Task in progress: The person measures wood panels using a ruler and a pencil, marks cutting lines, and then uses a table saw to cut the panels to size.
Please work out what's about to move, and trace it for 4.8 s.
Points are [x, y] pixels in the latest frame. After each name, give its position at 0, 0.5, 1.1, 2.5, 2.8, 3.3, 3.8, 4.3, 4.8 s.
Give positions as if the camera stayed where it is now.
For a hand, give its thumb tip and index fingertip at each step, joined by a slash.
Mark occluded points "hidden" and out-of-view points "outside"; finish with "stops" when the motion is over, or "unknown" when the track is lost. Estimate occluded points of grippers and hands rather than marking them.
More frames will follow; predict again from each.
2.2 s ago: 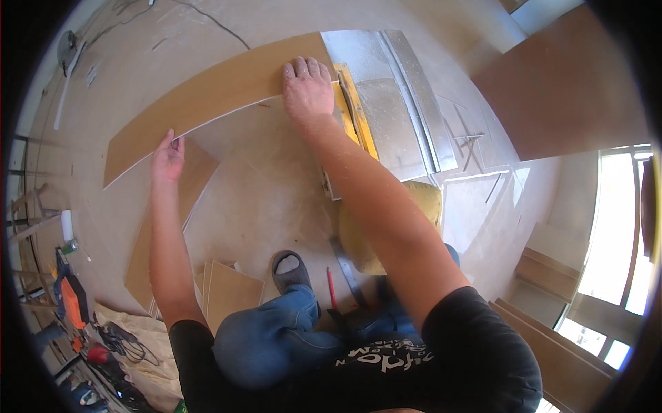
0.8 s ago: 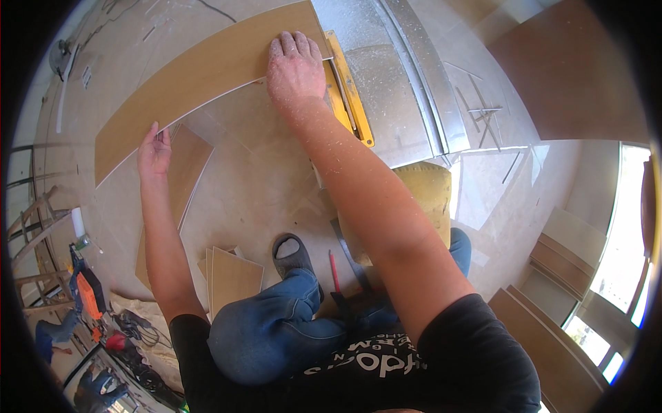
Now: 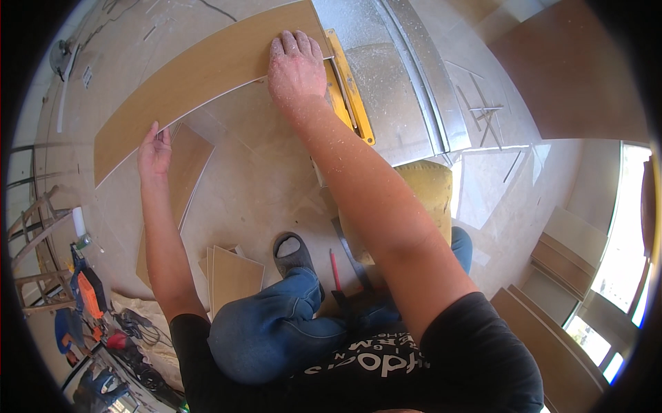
long light wood panel: [202, 72] [202, 74] [203, 78] [209, 96] [211, 98] [214, 102] [216, 109] [218, 113] [218, 118]
left hand: [154, 124]/[152, 120] [153, 127]/[150, 122] [155, 132]/[152, 128] [157, 151]/[154, 145] [156, 154]/[156, 151] [158, 160]/[156, 154] [159, 167]/[156, 160] [161, 174]/[158, 166] [162, 181]/[160, 172]
right hand: [276, 59]/[280, 39] [276, 61]/[280, 41] [281, 68]/[281, 46] [284, 87]/[287, 63] [285, 91]/[288, 67] [290, 97]/[288, 73] [291, 105]/[290, 80] [295, 113]/[292, 88] unknown

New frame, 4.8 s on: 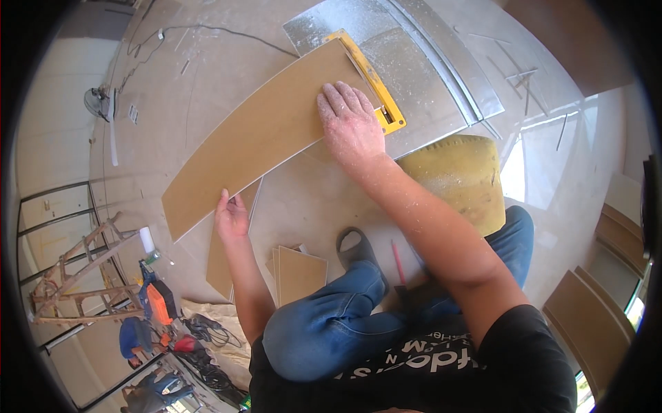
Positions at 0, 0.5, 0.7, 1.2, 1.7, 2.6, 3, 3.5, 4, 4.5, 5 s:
long light wood panel: [267, 129] [268, 132] [270, 134] [271, 138] [272, 141] [273, 144] [274, 145] [284, 182] [229, 219] [250, 199] [250, 199]
long light wood panel: [301, 275] [301, 275] [301, 275] [301, 275] [301, 275] [301, 275] [301, 275] [301, 275] [301, 275] [301, 275] [290, 315]
thin wood offcut strip: hidden hidden hidden hidden hidden hidden hidden [369, 126] [425, 107] [528, 166] hidden
left hand: [222, 191]/[220, 183] [225, 197]/[220, 188] [226, 199]/[221, 190] [227, 203]/[223, 195] [228, 207]/[224, 198] [229, 209]/[225, 201] [230, 211]/[225, 202] [240, 246]/[235, 234] [221, 265]/[218, 264] [255, 250]/[258, 254] [319, 252]/[292, 249]

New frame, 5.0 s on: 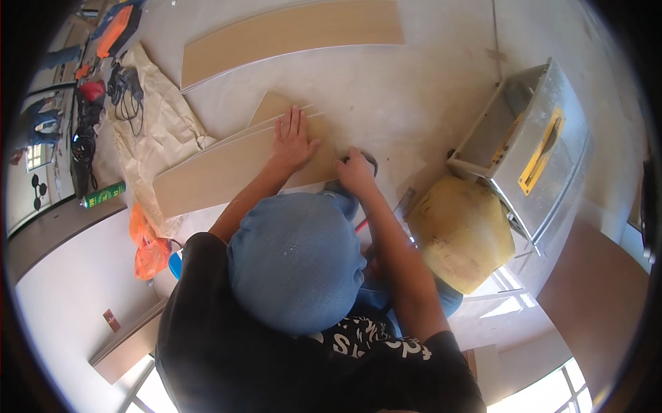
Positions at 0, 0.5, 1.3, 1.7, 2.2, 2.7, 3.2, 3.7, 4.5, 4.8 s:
long light wood panel: [240, 165] [258, 157] [489, 10] [511, 29] [514, 32] [551, 61] [514, 30] [516, 32] [515, 37] [514, 41]
left hand: [318, 140]/[302, 111] [220, 201]/[235, 202] outside outside outside unknown
right hand: [341, 159]/[346, 150] [344, 163]/[345, 155] [525, 73]/[532, 62] [526, 78]/[539, 76] [524, 81]/[537, 77] [526, 82]/[537, 75] [526, 82]/[537, 74] [527, 83]/[536, 76] [524, 91]/[534, 79] [523, 94]/[533, 83]

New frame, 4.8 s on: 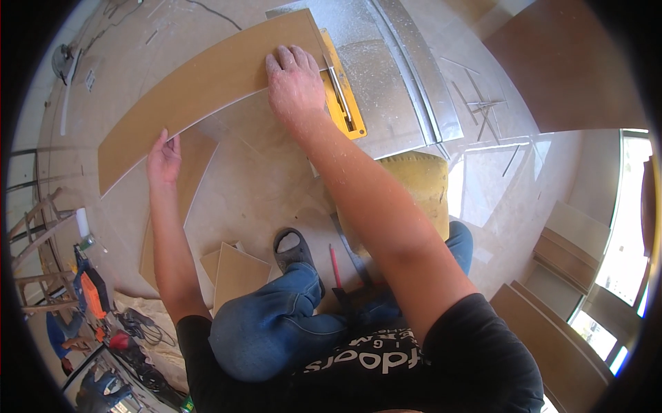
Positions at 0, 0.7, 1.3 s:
long light wood panel: [204, 83] [208, 91] [216, 96]
left hand: [163, 131]/[161, 126] [162, 143]/[163, 138] [162, 152]/[163, 145]
right hand: [277, 74]/[273, 55] [274, 87]/[276, 66] [276, 98]/[279, 77]

